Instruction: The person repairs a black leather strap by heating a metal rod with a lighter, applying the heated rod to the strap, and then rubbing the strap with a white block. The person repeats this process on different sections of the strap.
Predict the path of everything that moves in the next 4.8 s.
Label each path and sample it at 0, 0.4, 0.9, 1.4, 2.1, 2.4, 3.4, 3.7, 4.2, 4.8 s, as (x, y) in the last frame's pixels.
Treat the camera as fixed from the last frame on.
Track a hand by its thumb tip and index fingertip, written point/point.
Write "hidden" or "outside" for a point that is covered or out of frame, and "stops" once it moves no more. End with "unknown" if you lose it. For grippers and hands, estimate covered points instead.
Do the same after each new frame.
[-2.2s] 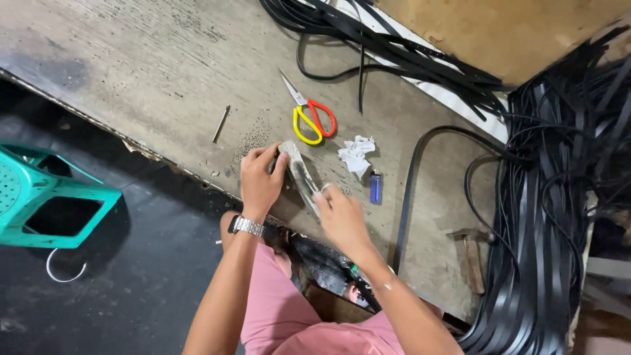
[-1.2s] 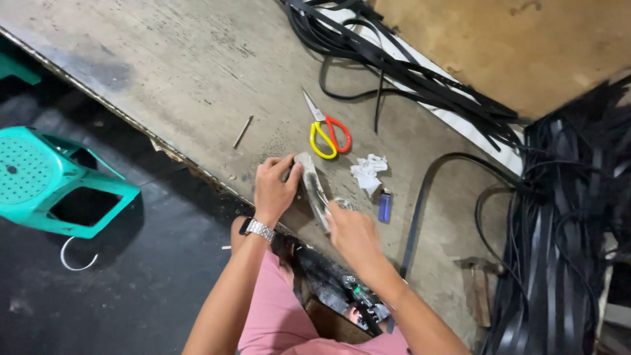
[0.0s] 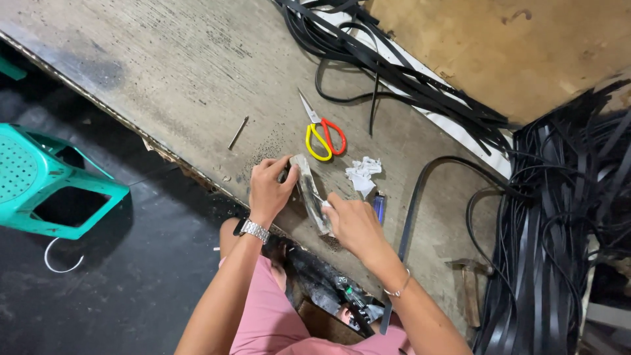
small metal punch with white wrapped grip: (323, 203) (319, 205) (328, 216) (321, 204) (321, 204) (320, 203) (322, 203) (321, 205) (325, 214) (325, 212)
right hand: (325, 210)/(332, 213) (321, 211)/(328, 218) (329, 215)/(332, 236) (320, 212)/(329, 213) (324, 214)/(331, 219) (321, 212)/(330, 215) (320, 210)/(328, 213) (321, 213)/(328, 218) (331, 226)/(328, 226) (322, 219)/(331, 219)

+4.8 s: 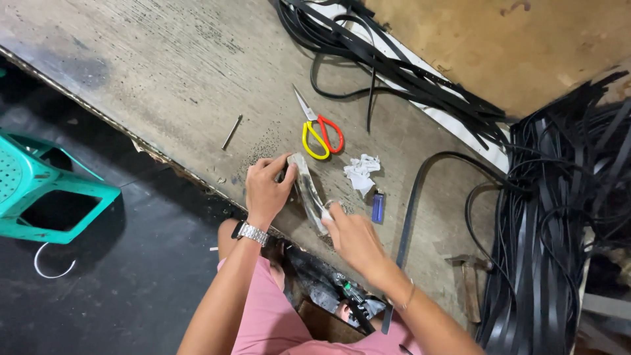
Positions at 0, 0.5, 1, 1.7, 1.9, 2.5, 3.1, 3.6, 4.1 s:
small metal punch with white wrapped grip: (324, 212) (320, 202) (330, 218) (321, 194) (327, 209) (320, 201) (324, 210) (320, 207) (328, 218)
right hand: (322, 219)/(331, 219) (322, 202)/(325, 217) (329, 214)/(332, 228) (320, 195)/(328, 202) (327, 213)/(335, 219) (317, 209)/(326, 209) (325, 215)/(330, 221) (320, 209)/(324, 219) (327, 219)/(329, 230)

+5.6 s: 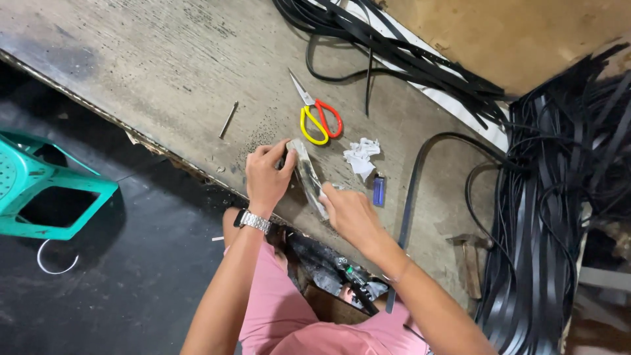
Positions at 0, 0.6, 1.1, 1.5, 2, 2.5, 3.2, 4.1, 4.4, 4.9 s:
small metal punch with white wrapped grip: (321, 193) (326, 201) (321, 190) (329, 201) (375, 231) (347, 236) (358, 244) (399, 276) stops
crumpled white tissue: (361, 157) (361, 157) (361, 157) (361, 157) (361, 157) (361, 157) (386, 204) (435, 241) (420, 255) (423, 268)
left hand: (293, 152)/(291, 142) (295, 151)/(292, 141) (293, 151)/(291, 141) (292, 152)/(289, 141) (347, 238)/(352, 222) (354, 245)/(355, 238) (362, 253)/(357, 239) (402, 288)/(395, 275) (400, 287)/(399, 275) (389, 285)/(399, 274)
right hand: (324, 201)/(330, 204) (330, 197)/(334, 214) (326, 188)/(329, 206) (329, 202)/(334, 213) (381, 240)/(375, 234) (376, 225)/(365, 221) (391, 206)/(390, 196) (446, 245)/(442, 238) (433, 260)/(437, 246) (438, 277)/(443, 256)

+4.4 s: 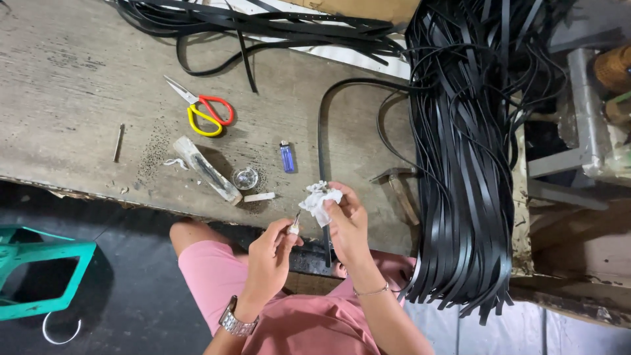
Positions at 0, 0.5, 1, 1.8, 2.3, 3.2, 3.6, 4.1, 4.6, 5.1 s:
small metal punch with white wrapped grip: (294, 227) (295, 230) (296, 233) (276, 239) (263, 235) (293, 250) (286, 214) (318, 186) (322, 186) (323, 187)
crumpled white tissue: (319, 201) (317, 211) (308, 222) (320, 204) (247, 107) stops
left hand: (294, 236)/(296, 225) (291, 239)/(297, 225) (289, 244)/(302, 230) (273, 243)/(282, 231) (265, 240)/(262, 231) (296, 249)/(299, 247) (288, 214)/(291, 211) (316, 183)/(322, 181) (320, 183)/(326, 184) (321, 186)/(328, 184)
right hand: (326, 201)/(329, 187) (323, 214)/(327, 193) (310, 221)/(315, 204) (322, 198)/(320, 187) (287, 173)/(288, 159) (306, 252)/(308, 247) (323, 223)/(329, 194) stops

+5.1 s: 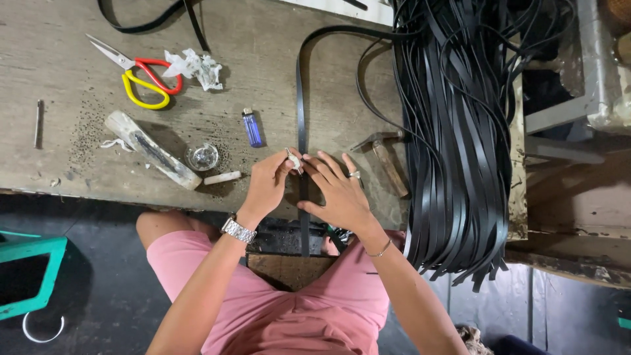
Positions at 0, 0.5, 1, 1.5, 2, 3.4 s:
small metal punch with white wrapped grip: (295, 162) (294, 163) (294, 163) (303, 171) stops
left hand: (292, 160)/(300, 158) (292, 161)/(300, 158) (292, 163)/(300, 161) (300, 171)/(309, 170) (302, 172)/(313, 174) (300, 172)/(308, 176)
right hand: (295, 207)/(303, 166) (295, 207)/(302, 165) (295, 206)/(303, 166) (329, 184)/(338, 158) (383, 166)/(396, 162) (321, 183)/(324, 162)

